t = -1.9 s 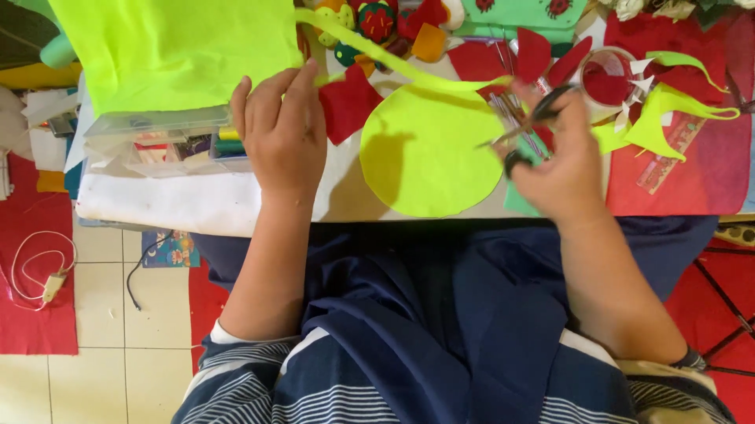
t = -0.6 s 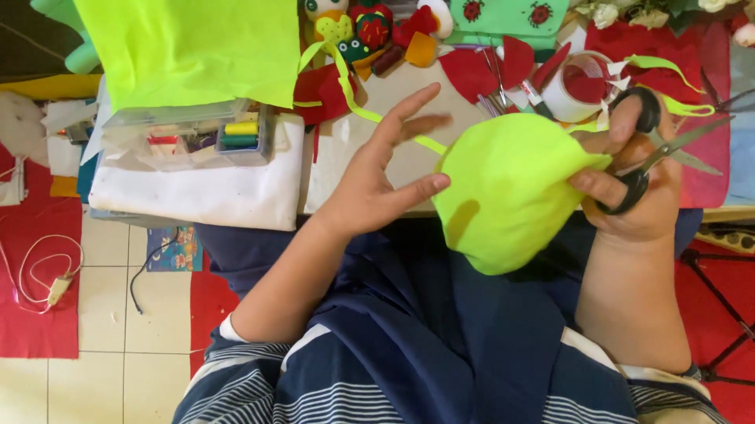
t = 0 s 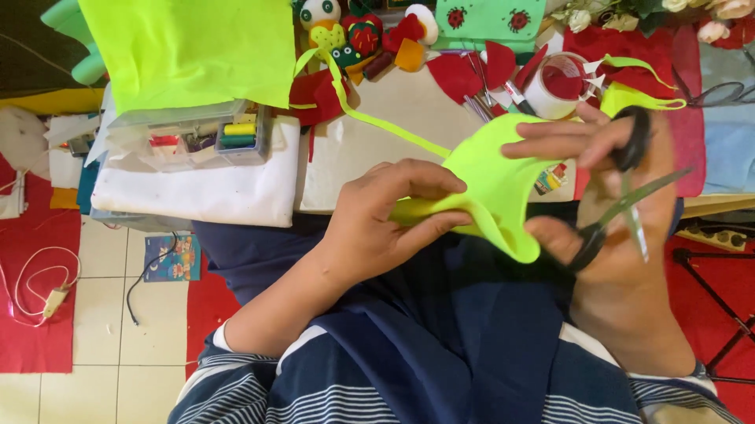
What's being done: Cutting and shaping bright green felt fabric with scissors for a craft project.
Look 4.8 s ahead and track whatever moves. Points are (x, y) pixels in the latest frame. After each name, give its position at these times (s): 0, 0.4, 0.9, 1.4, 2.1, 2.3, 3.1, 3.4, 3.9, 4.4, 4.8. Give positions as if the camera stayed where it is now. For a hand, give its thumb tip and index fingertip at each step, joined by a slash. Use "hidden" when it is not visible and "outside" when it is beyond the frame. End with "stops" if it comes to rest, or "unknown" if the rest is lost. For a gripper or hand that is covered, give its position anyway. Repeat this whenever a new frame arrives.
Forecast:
round bright green felt piece: (490, 186) (489, 228) (542, 239) (496, 211) (503, 265) (516, 294) (503, 349) (497, 358) (509, 366) (485, 289) (501, 266)
black-handled scissors: (625, 200) (640, 233) (740, 215) (637, 241) (650, 256) (719, 263) (735, 368) outside outside (631, 294) (710, 264)
left hand: (461, 221)/(449, 184) (469, 237)/(439, 173) (507, 303)/(497, 231) (456, 234)/(462, 202) (463, 296)/(467, 214) (477, 332)/(506, 259) (482, 296)/(463, 237) (521, 324)/(516, 323) (529, 356)/(524, 353) (465, 263)/(394, 243) (458, 280)/(481, 251)
right hand: (521, 227)/(597, 155) (524, 240)/(614, 193) (610, 179)/outside (548, 279)/(633, 209) (553, 298)/(621, 210) (566, 288)/(677, 232) (562, 292)/(740, 295) (567, 353)/outside (575, 324)/(716, 331) (524, 334)/(631, 259) (563, 272)/(694, 223)

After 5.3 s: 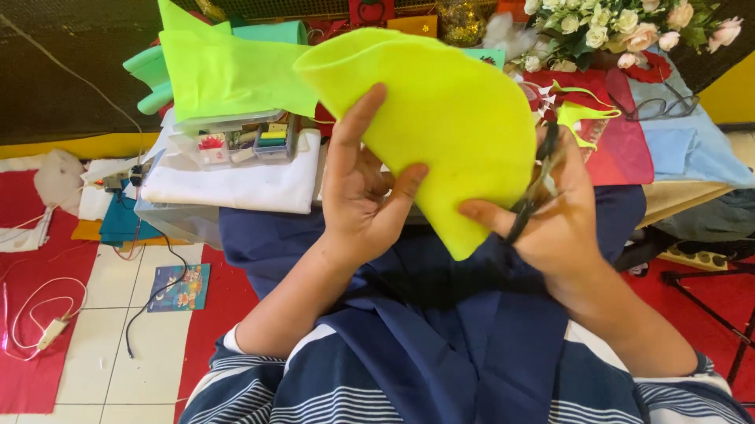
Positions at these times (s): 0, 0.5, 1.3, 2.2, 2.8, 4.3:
round bright green felt piece: (439, 130) (438, 144) (475, 171) (467, 193) (463, 200) (462, 212)
black-handled scissors: (538, 184) (555, 184) (567, 201) (534, 224) (544, 240) (543, 246)
left hand: (422, 175)/(384, 99) (409, 173)/(367, 132) (452, 227)/(466, 163) (440, 196)/(452, 172) (426, 201)/(436, 160) (432, 214)/(407, 181)
right hand: (474, 209)/(524, 140) (481, 215)/(546, 159) (504, 195)/(578, 159) (481, 219)/(544, 180) (487, 220)/(557, 188) (493, 233)/(558, 198)

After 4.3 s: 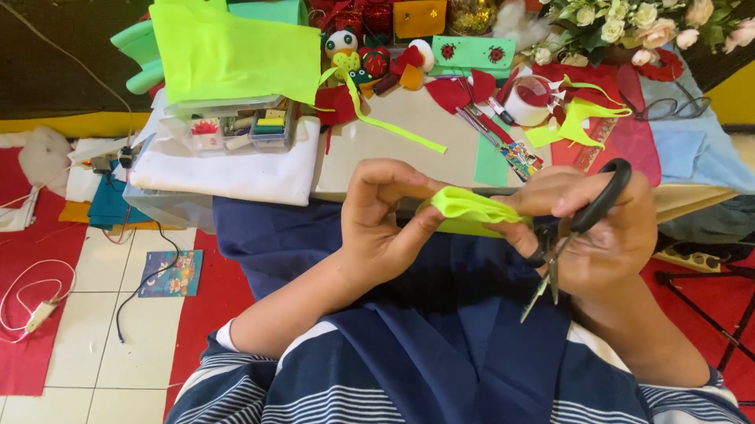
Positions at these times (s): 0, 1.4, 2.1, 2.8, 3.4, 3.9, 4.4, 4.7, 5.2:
round bright green felt piece: (472, 210) (460, 217) (460, 207) (466, 193) (440, 235) (429, 108) (435, 118) (449, 120) (467, 114)
black-handled scissors: (557, 247) (553, 259) (610, 230) (602, 199) (623, 172) (595, 122) (587, 124) (608, 111) (655, 89)
left hand: (440, 211)/(414, 177) (451, 224)/(450, 202) (459, 229)/(397, 183) (444, 197)/(408, 173) (462, 200)/(453, 177) (410, 111)/(387, 102) (392, 110)/(402, 92) (371, 103)/(372, 85) (400, 117)/(392, 109)
right hand: (504, 232)/(575, 198) (495, 235)/(557, 210) (506, 218)/(575, 194) (517, 190)/(597, 148) (521, 185)/(609, 109) (512, 186)/(550, 89) (499, 168)/(580, 89) (533, 154)/(600, 58) (550, 140)/(605, 55)

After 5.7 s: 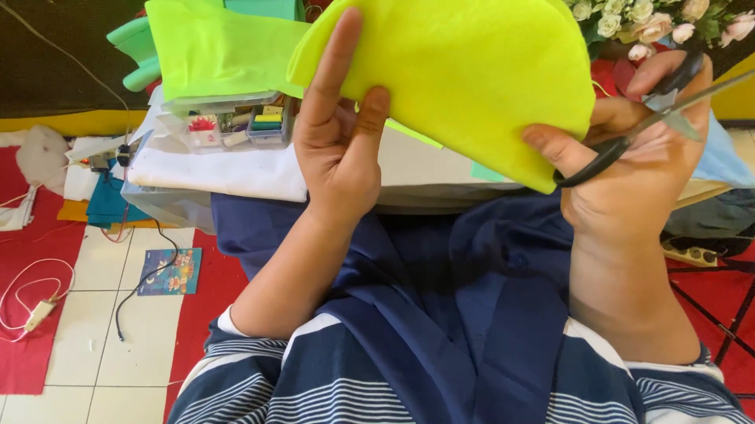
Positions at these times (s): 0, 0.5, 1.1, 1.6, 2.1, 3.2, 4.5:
round bright green felt piece: (454, 77) (457, 95) (426, 144) (464, 204) (474, 124) (445, 126) (456, 162)
black-handled scissors: (658, 115) (658, 124) (637, 157) (628, 188) (606, 295) (598, 129) (505, 154)
left hand: (386, 99)/(345, 38) (361, 98)/(288, 47) (434, 140)/(432, 117) (485, 221)/(473, 166) (440, 229)/(452, 98) (393, 145)/(375, 110) (432, 138)/(449, 94)
right hand: (534, 138)/(637, 88) (535, 153)/(639, 91) (545, 193)/(599, 135) (518, 199)/(608, 134) (568, 239)/(636, 226) (527, 160)/(574, 118) (453, 181)/(499, 129)

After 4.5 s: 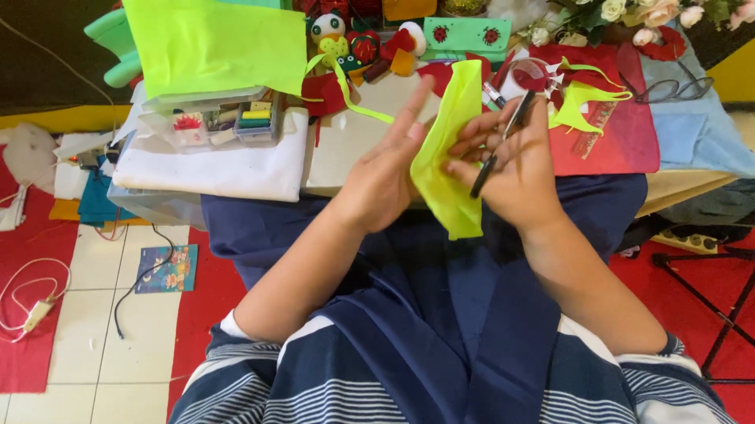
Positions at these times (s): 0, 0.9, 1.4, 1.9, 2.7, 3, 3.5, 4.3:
round bright green felt piece: (451, 153) (422, 152) (420, 164) (421, 161) (434, 110) (445, 104) (435, 106) (425, 150)
black-handled scissors: (501, 144) (487, 122) (467, 135) (472, 131) (498, 107) (519, 104) (516, 129) (519, 183)
left hand: (424, 129)/(443, 81) (383, 157)/(390, 104) (381, 172)/(391, 168) (407, 140)/(411, 126) (406, 141)/(416, 78) (407, 176)/(435, 109) (420, 159)/(420, 92) (404, 115)/(411, 97)
right hand: (447, 173)/(495, 117) (483, 138)/(486, 108) (479, 153)/(470, 124) (480, 146)/(477, 120) (456, 134)/(488, 102) (471, 130)/(511, 93) (468, 148)/(510, 112) (457, 182)/(515, 152)

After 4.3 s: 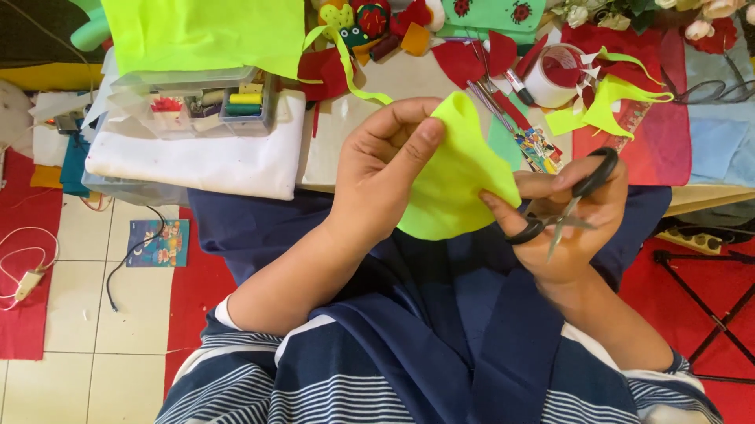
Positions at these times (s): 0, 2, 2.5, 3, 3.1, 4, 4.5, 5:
round bright green felt piece: (458, 171) (405, 294) (400, 290) (402, 292) (402, 291) (453, 210) (485, 232) (481, 204)
black-handled scissors: (566, 214) (523, 311) (528, 310) (528, 308) (528, 307) (670, 208) (670, 195) (686, 205)
left hand: (438, 135)/(447, 110) (449, 318)/(451, 317) (444, 312)/(446, 313) (449, 312)/(448, 313) (449, 310)/(449, 313) (490, 209)/(491, 204) (504, 215)/(504, 200) (535, 231)/(489, 180)
right hand: (490, 204)/(567, 179) (534, 287)/(539, 262) (530, 270)/(562, 265) (543, 280)/(561, 261) (552, 279)/(554, 257) (561, 210)/(655, 126) (538, 206)/(563, 188) (554, 188)/(626, 160)

